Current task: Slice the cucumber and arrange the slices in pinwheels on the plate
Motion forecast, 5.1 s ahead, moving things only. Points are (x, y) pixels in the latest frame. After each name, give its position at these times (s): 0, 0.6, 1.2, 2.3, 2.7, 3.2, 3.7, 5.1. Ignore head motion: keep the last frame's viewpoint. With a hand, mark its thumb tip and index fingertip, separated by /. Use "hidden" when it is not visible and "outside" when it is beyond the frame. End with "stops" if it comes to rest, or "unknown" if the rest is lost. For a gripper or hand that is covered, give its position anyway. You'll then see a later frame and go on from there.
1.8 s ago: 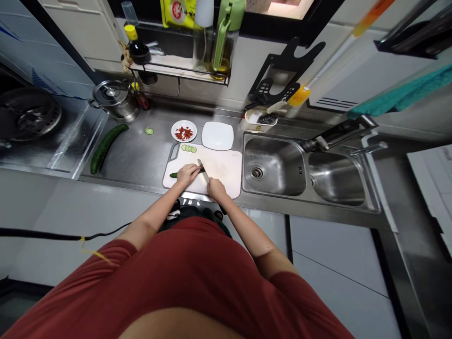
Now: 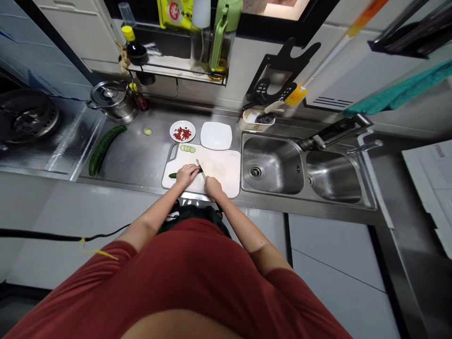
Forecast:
kitchen knife with black handle: (204, 175) (203, 172) (204, 175) (206, 179) (207, 181) (203, 172) (205, 178) (210, 185)
right hand: (209, 184)/(206, 182) (207, 181)/(205, 180) (209, 185)/(207, 184) (210, 188)/(208, 186) (211, 191)/(209, 190) (208, 182)/(205, 180) (209, 186)/(207, 184) (215, 194)/(215, 194)

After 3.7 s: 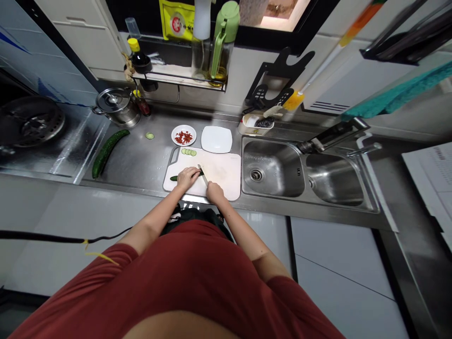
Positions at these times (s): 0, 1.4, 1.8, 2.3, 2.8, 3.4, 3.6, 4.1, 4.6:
kitchen knife with black handle: (206, 181) (211, 188) (219, 182) (220, 178) (221, 181) (223, 182) (224, 182) (225, 182) (225, 176)
thin cucumber slice: hidden (205, 175) (207, 174) (211, 173) (211, 173) (197, 157) (195, 155) stops
left hand: (199, 173)/(200, 171) (199, 172)/(201, 171) (198, 173)/(200, 171) (199, 164)/(200, 162) (212, 175)/(214, 172) (196, 158)/(196, 156) (193, 155)/(194, 153) (192, 154)/(194, 152) (190, 153)/(190, 150)
right hand: (210, 189)/(208, 187) (216, 197)/(216, 197) (224, 191)/(223, 189) (227, 184)/(224, 176) (226, 185)/(224, 178) (232, 189)/(228, 180) (232, 190)/(229, 181) (233, 190)/(230, 181) (231, 185)/(230, 178)

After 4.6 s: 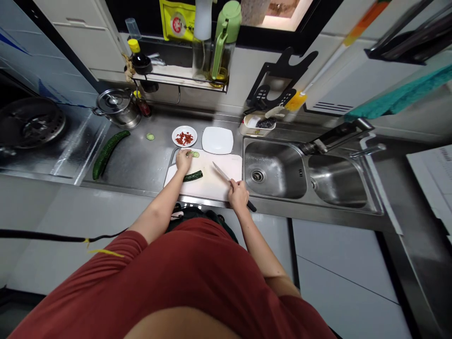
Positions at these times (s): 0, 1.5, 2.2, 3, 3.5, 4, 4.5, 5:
kitchen knife with black handle: (226, 177) (208, 174) (206, 176) (208, 182) (208, 182) (206, 179) (207, 181) (204, 176)
left hand: (191, 154)/(191, 151) (200, 176)/(201, 173) stops
right hand: (232, 186)/(231, 180) (211, 182)/(210, 183) (209, 183)/(208, 183) (213, 191)/(211, 190) (213, 191)/(211, 190) (211, 187)/(209, 186) (212, 189)/(210, 188) (208, 185)/(206, 183)

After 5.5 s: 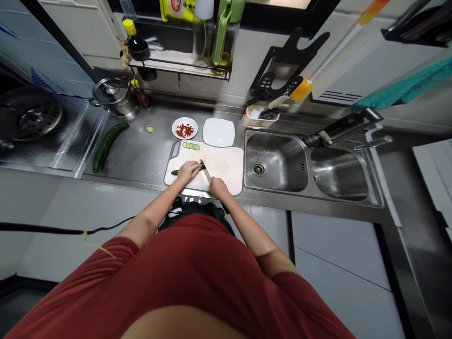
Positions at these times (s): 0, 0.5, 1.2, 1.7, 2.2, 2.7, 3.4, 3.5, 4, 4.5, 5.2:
right hand: (213, 184)/(211, 184) (210, 181)/(208, 179) (212, 183)/(209, 181) (211, 181)/(208, 179) (210, 179)/(207, 178) (212, 186)/(211, 184) (209, 179)/(207, 178) (210, 181)/(208, 180) (213, 186)/(211, 185) (215, 191)/(213, 190) (217, 194)/(215, 193)

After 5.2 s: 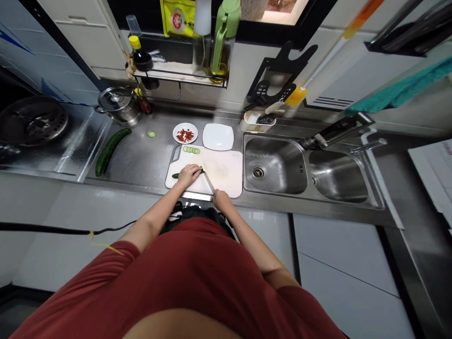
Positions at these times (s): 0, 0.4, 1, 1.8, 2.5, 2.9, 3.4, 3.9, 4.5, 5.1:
kitchen knife with black handle: (211, 186) (213, 189) (219, 179) (220, 181) (225, 179) (226, 180) (225, 179) (225, 178) (218, 170) (213, 170)
thin cucumber slice: hidden (207, 174) (213, 172) (212, 173) (199, 153) stops
left hand: (200, 171)/(202, 169) (200, 171)/(202, 169) (198, 169)/(199, 166) (212, 172)/(212, 171) (198, 153)/(199, 152) (198, 153)/(199, 147) (198, 153)/(200, 153) (194, 156)/(194, 154) (194, 166)/(194, 165) (201, 172)/(201, 169)
right hand: (217, 196)/(216, 196) (218, 198)/(218, 197) (227, 185)/(224, 178) (227, 183)/(224, 175) (233, 187)/(231, 179) (234, 188)/(231, 179) (233, 188)/(231, 179) (232, 186)/(231, 179) (222, 179)/(221, 174) (214, 176)/(212, 178)

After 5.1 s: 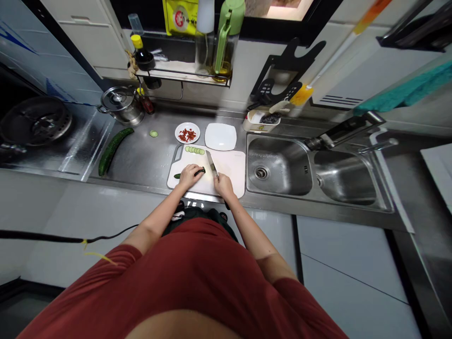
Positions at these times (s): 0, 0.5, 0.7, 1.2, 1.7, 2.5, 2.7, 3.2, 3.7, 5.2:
kitchen knife with black handle: (215, 170) (209, 171) (209, 171) (208, 172) (212, 179) (207, 169) (206, 168) (208, 174) (208, 171) (206, 171)
right hand: (216, 176)/(215, 178) (212, 179)/(212, 178) (212, 179)/(211, 178) (212, 181)/(211, 180) (217, 187)/(215, 187) (211, 179)/(209, 178) (210, 177)/(207, 175) (214, 184)/(211, 183) stops

